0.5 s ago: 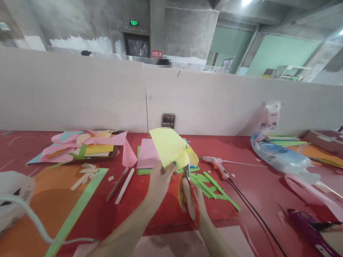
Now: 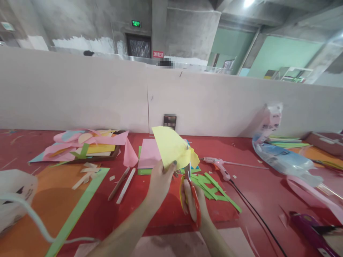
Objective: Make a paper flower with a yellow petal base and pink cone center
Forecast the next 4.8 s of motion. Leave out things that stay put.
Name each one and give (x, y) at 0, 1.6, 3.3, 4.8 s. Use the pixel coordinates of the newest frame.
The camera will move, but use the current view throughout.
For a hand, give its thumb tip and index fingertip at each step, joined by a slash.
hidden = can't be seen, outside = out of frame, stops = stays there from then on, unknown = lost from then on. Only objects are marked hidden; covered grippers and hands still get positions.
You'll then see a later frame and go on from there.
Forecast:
yellow paper sheet: (171, 148) (170, 144) (184, 150) (179, 148)
left hand: (176, 161)/(176, 167) (168, 155)/(170, 156) (177, 163)/(176, 169) (169, 156)/(171, 156)

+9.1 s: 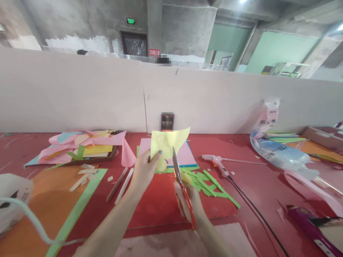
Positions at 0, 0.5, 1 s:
yellow paper sheet: (167, 145) (172, 149) (174, 150)
left hand: (161, 152)/(162, 157) (166, 156)/(164, 163) (167, 157)/(163, 166)

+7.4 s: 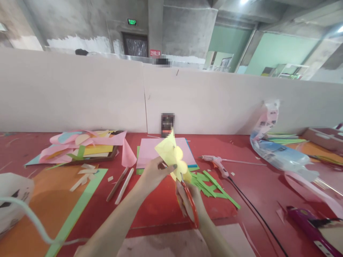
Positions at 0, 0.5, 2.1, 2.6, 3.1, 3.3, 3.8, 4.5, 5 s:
yellow paper sheet: (171, 154) (172, 155) (180, 161) (180, 162) (180, 160) (179, 160) (176, 162) (169, 162) (165, 163)
red and yellow scissors: (184, 186) (183, 187) (184, 191) (185, 192) (185, 193) (185, 193) (185, 193) (183, 188) (180, 187)
left hand: (177, 166)/(176, 164) (167, 155)/(165, 161) (177, 165)/(173, 172) (176, 163)/(173, 171) (172, 159)/(171, 169) (172, 159)/(171, 168) (168, 157)/(170, 160) (163, 153)/(163, 158) (159, 152)/(151, 161)

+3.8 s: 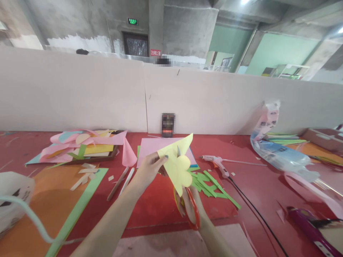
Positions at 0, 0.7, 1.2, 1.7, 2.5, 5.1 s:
yellow paper sheet: (176, 161) (170, 162) (166, 163) (165, 162) (165, 171) (164, 160)
red and yellow scissors: (185, 193) (183, 188) (181, 187) (181, 186) (183, 187) (183, 184)
left hand: (169, 157)/(171, 160) (164, 153)/(164, 158) (159, 152)/(152, 161) (160, 151)/(153, 161) (165, 159)/(155, 165) (160, 161)/(160, 163)

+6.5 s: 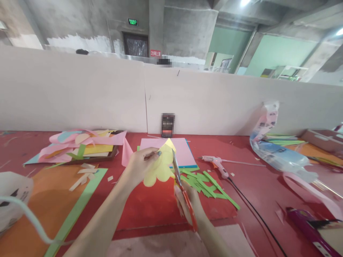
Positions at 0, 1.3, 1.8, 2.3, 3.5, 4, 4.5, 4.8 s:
yellow paper sheet: (161, 165) (158, 170) (154, 171) hidden (161, 154) (164, 157) stops
right hand: (174, 187)/(176, 194) (171, 192)/(175, 196) (171, 194)/(176, 197) (181, 180)/(179, 192) (177, 184)/(175, 192) unknown

